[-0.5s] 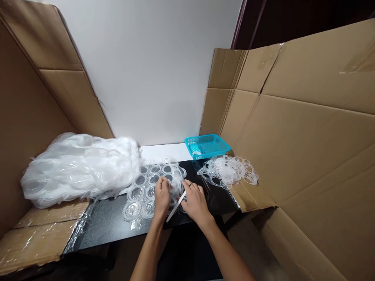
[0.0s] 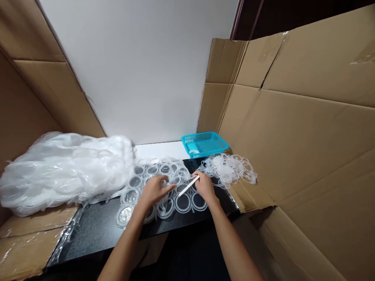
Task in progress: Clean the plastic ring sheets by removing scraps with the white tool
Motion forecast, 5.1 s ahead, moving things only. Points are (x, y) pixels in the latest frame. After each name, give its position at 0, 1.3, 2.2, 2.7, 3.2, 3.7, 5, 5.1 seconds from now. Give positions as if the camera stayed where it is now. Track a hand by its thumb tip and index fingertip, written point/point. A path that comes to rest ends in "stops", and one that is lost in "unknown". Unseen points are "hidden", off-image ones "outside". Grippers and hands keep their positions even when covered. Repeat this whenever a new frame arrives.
white stick tool: (189, 186) (190, 190) (178, 181) (181, 172) (175, 152) (165, 194) (200, 170) (201, 171)
translucent plastic ring sheet: (164, 190) (172, 188) (161, 195) (161, 189) (151, 161) (150, 174) (153, 182) (153, 182)
left hand: (176, 185)/(169, 182) (82, 147)/(71, 142) (134, 192)/(132, 198) (141, 174)/(135, 177) (113, 149)/(106, 149) (122, 173)/(117, 172) (187, 203)/(190, 194) (186, 202)/(189, 194)
right hand: (195, 176)/(191, 176) (195, 180)/(192, 180) (183, 168)/(180, 171) (186, 161)/(182, 158) (176, 147)/(177, 145) (167, 184)/(163, 180) (182, 170)/(176, 178) (183, 173)/(178, 178)

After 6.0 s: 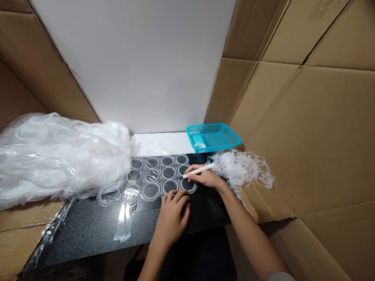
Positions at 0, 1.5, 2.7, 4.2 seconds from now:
white stick tool: (199, 170) (205, 179) (194, 166) (199, 170)
left hand: (187, 204)/(193, 201) (186, 204)/(190, 201) (184, 203)/(191, 199) (192, 193)/(193, 184)
right hand: (186, 176)/(185, 175) (194, 184)/(192, 188) (184, 167)/(178, 167) (189, 163)/(183, 162)

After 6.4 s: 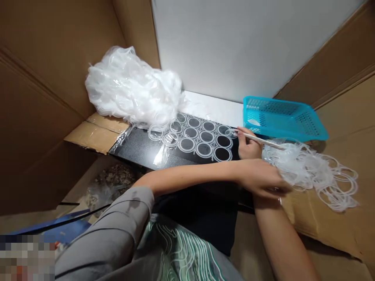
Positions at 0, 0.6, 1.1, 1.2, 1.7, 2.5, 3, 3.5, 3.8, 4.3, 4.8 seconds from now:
white stick tool: (261, 140) (244, 142) (246, 136) (244, 134) (247, 133) (244, 135) (245, 134) (241, 139) (242, 142) (219, 125) (220, 127)
right hand: (241, 131)/(236, 129) (226, 133)/(220, 131) (228, 130)/(224, 128) (227, 131)/(223, 131) (229, 130)/(227, 131) (227, 131)/(223, 132) (227, 133)/(225, 135) (223, 135)/(219, 136) (224, 133)/(218, 131) (204, 129)/(203, 133) (206, 131)/(205, 134)

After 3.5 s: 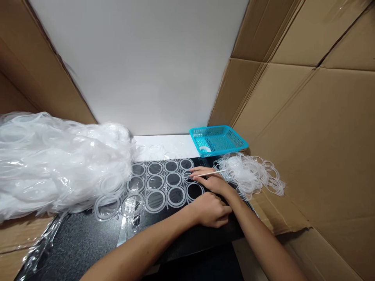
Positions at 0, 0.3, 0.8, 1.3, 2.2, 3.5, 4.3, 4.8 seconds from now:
white stick tool: (209, 174) (211, 177) (185, 168) (187, 170) (188, 169) (185, 178) (203, 161) (194, 185)
left hand: (228, 220)/(224, 216) (208, 208)/(206, 207) (177, 212)/(180, 196) (179, 210)/(179, 193) (180, 210)/(181, 195) (181, 217)/(179, 210) (179, 219)/(180, 210) (178, 222)/(182, 213)
right hand: (192, 176)/(189, 177) (193, 175)/(186, 174) (173, 179)/(173, 181) (175, 180)/(175, 183) (176, 180)/(175, 183) (177, 177)/(171, 176) (193, 159)/(188, 160) (179, 197)/(175, 199)

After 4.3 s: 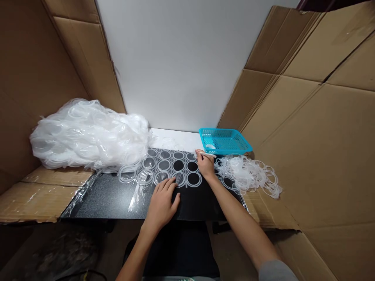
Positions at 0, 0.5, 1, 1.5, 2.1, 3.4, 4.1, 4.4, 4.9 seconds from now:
white stick tool: (206, 155) (195, 170) (195, 169) (190, 192) (186, 159) (172, 181) (175, 156) stops
left hand: (178, 193)/(180, 187) (177, 194)/(181, 189) (179, 196)/(183, 190) (180, 196)/(184, 191) (179, 197)/(183, 192) (166, 196)/(166, 189) (170, 188)/(171, 177) stops
right hand: (198, 151)/(193, 152) (181, 177)/(178, 178) (181, 178)/(180, 181) (179, 181)/(174, 178) (176, 157)/(172, 157) (167, 169)/(163, 167) (164, 164)/(163, 166) stops

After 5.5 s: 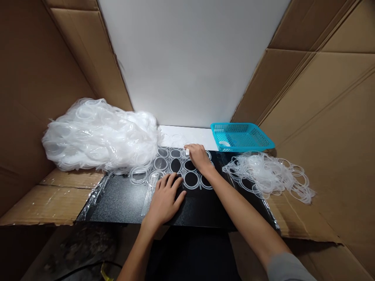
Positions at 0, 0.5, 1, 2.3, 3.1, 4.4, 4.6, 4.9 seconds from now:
white stick tool: (187, 152) (169, 159) (171, 155) (168, 159) (172, 156) (172, 156) (172, 156) (170, 169)
left hand: (183, 191)/(184, 180) (162, 184)/(163, 178) (165, 185)/(165, 179) (168, 187)/(168, 177) (165, 183)/(162, 171) stops
right hand: (187, 149)/(182, 148) (159, 164)/(156, 167) (159, 163)/(159, 166) (157, 165)/(157, 168) (160, 165)/(159, 167) (160, 165)/(159, 167) (160, 165)/(159, 167) (160, 171)/(154, 172)

